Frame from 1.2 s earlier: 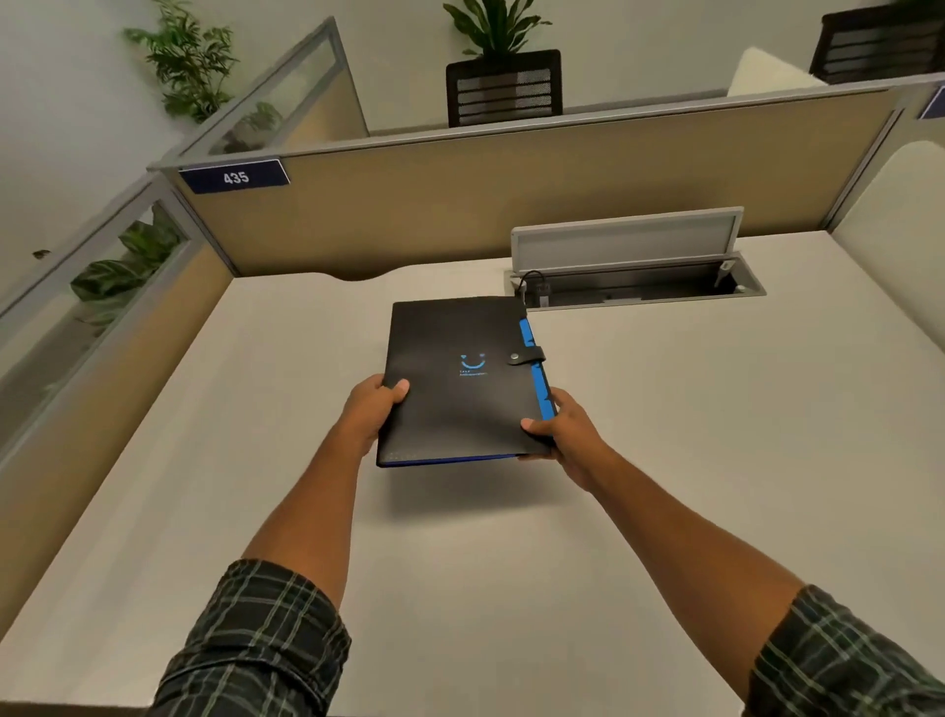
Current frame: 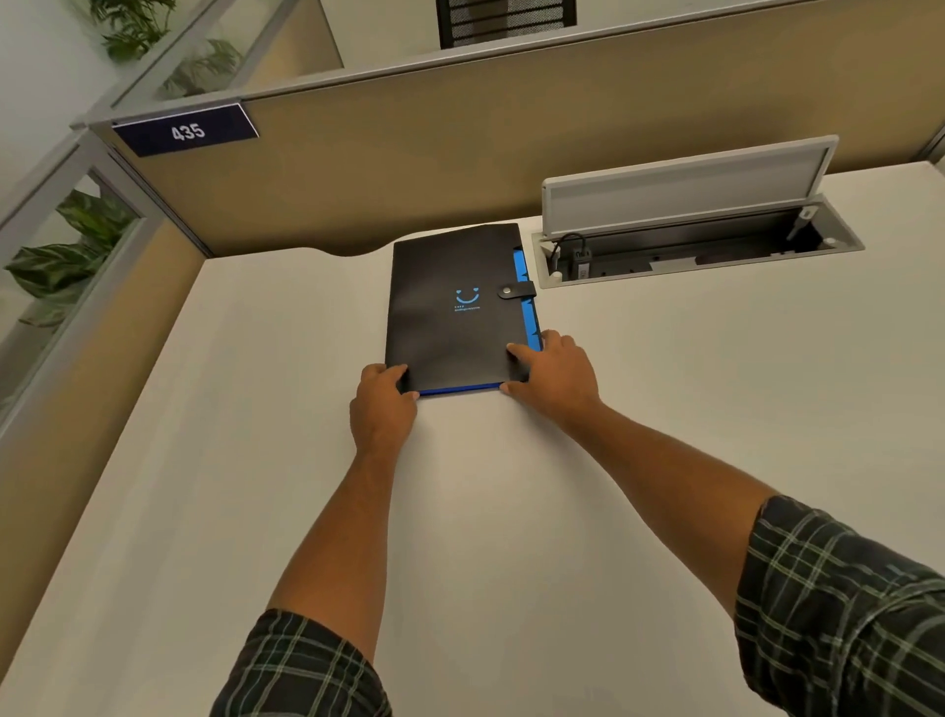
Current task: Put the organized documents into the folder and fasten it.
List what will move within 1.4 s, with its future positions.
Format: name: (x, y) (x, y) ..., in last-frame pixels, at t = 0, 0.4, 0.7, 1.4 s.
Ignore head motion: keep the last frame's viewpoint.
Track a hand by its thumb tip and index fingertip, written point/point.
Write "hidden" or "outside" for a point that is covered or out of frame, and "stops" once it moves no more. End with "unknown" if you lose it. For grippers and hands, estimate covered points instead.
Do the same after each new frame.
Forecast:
left hand: (413, 391)/(396, 366) (457, 382)/(418, 352) (452, 376)/(420, 342) (450, 377)/(430, 344)
right hand: (500, 383)/(513, 342) (482, 380)/(479, 343) (477, 379)/(489, 335) (481, 372)/(499, 331)

